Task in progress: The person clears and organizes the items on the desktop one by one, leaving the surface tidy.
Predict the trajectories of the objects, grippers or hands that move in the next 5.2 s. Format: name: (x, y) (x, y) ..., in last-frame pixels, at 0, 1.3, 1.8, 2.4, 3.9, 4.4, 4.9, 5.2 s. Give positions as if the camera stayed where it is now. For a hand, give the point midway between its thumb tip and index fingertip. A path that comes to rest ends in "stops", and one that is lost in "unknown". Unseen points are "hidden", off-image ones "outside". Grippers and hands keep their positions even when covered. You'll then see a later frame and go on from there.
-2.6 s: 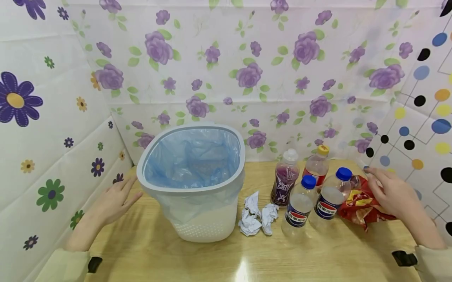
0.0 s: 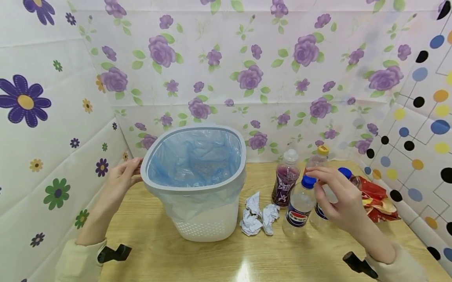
crumpled white paper: (268, 225) (268, 225) (268, 225) (268, 225) (263, 223) (262, 217) (262, 209) (261, 202)
right hand: (306, 178) (270, 197) (264, 204) (258, 216) (259, 215) (255, 207) (254, 199) (254, 193)

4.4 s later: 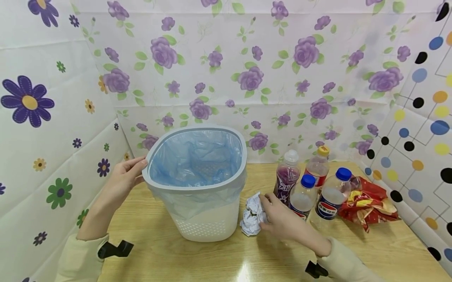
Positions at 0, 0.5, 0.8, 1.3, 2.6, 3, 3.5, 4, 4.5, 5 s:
crumpled white paper: (263, 217) (262, 209) (261, 202) (261, 189) (255, 164) (250, 156) (241, 143) hidden hidden hidden
right hand: (256, 207) (254, 199) (254, 193) (257, 183) (250, 158) (245, 150) (232, 141) (229, 138) (246, 139) (253, 156)

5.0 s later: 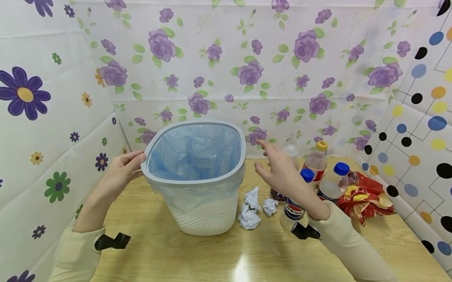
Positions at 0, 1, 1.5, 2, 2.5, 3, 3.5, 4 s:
right hand: (252, 151) (251, 177) (246, 197) (242, 209) (241, 223) (245, 225) (245, 224) (244, 217)

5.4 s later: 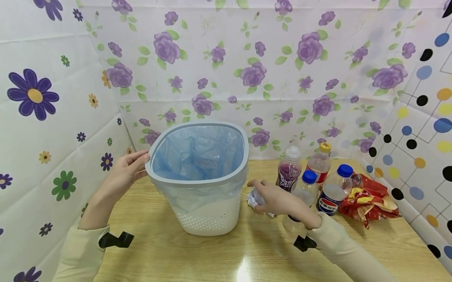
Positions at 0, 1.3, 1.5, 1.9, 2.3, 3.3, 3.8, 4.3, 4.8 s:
crumpled white paper: (257, 197) (259, 179) (260, 176) (260, 167) (262, 161) (237, 141) (228, 139) (221, 142) hidden
right hand: (248, 195) (250, 175) (251, 172) (255, 166) (256, 159) (231, 139) (222, 137) (216, 138) (225, 137)

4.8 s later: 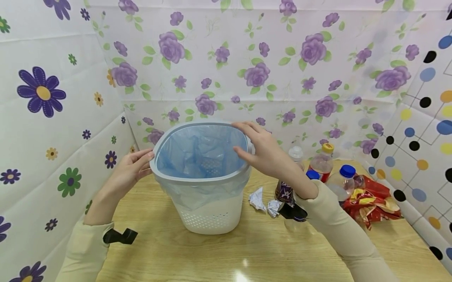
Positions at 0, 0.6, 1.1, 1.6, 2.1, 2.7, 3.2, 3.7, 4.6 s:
crumpled white paper: (274, 208) (274, 208) (274, 208) (274, 208) (274, 208) hidden hidden (269, 212) (267, 216)
right hand: (229, 136) (250, 143) (255, 157) (253, 171) (254, 182) (259, 194) (263, 202) (265, 215) (265, 219)

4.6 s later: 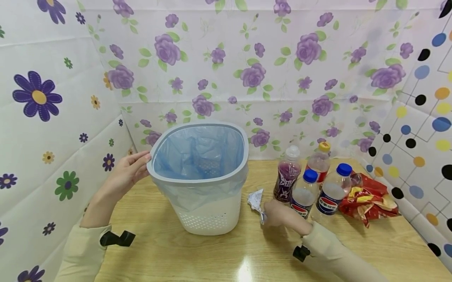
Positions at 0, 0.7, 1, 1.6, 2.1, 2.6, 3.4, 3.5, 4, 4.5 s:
crumpled white paper: (264, 216) (263, 208) (262, 204) (261, 199) (263, 194) (265, 185) (267, 175) (267, 172) (267, 156) (257, 145)
right hand: (263, 219) (263, 208) (263, 203) (260, 196) (260, 191) (261, 183) (262, 171) (262, 168) (263, 153) (252, 142)

